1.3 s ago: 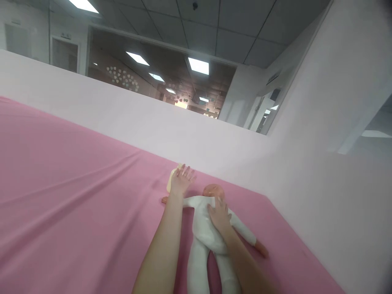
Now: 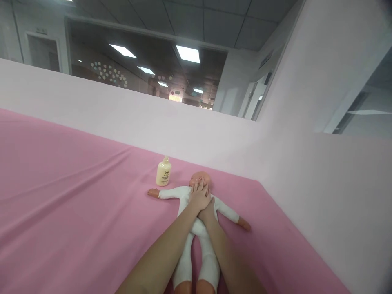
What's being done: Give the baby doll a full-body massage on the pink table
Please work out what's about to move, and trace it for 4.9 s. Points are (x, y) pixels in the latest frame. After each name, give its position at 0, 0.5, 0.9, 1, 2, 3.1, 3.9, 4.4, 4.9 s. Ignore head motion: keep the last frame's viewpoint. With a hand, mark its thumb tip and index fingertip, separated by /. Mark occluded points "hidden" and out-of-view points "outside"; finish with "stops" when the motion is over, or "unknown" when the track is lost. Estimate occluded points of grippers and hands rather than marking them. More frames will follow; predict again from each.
left hand: (211, 192)/(208, 184) (208, 196)/(206, 185) (204, 195)/(199, 183) (202, 195)/(197, 184) (186, 196)/(177, 190) (183, 198)/(176, 189) (189, 207)/(195, 199) (189, 206)/(193, 196) (189, 206)/(192, 195)

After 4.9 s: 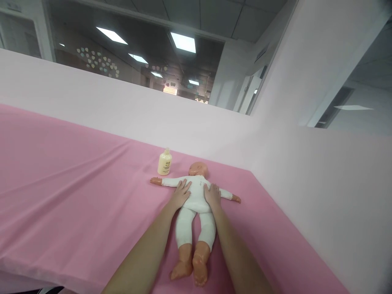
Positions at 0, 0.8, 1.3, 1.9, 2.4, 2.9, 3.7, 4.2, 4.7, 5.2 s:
left hand: (189, 192)/(191, 182) (177, 186)/(172, 178) (188, 185)/(188, 180) (190, 191)/(192, 181) (200, 201)/(200, 200) (197, 199)/(197, 198) unknown
right hand: (206, 185)/(213, 184) (206, 184)/(218, 187) (206, 186)/(211, 182) (197, 196)/(197, 186) (205, 203)/(200, 202) (204, 201)/(201, 195) (202, 191)/(199, 191) (204, 186)/(202, 185) (203, 184)/(202, 185) (203, 193)/(202, 188)

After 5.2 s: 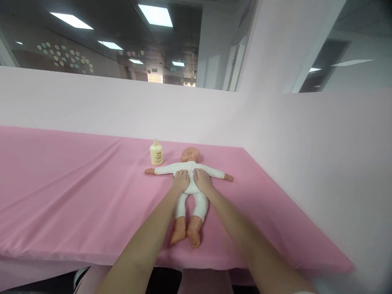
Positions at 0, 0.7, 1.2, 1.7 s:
left hand: (188, 176)/(187, 172) (184, 182)/(186, 180) (187, 177)/(185, 175) (188, 173)/(186, 173)
right hand: (196, 174)/(195, 170) (202, 187)/(198, 183) (199, 178)/(198, 177) (199, 172)/(198, 172)

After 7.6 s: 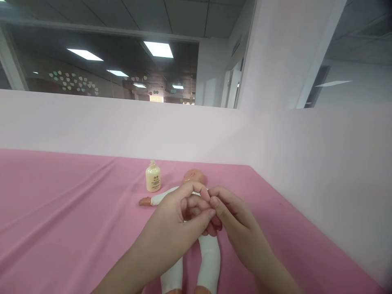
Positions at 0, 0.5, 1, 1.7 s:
left hand: (216, 206)/(210, 206) (226, 214)/(214, 213) (222, 208)/(211, 210) (225, 203)/(211, 207)
right hand: (209, 195)/(211, 217) (207, 200)/(207, 211) (210, 193)/(210, 207) (209, 192)/(208, 198)

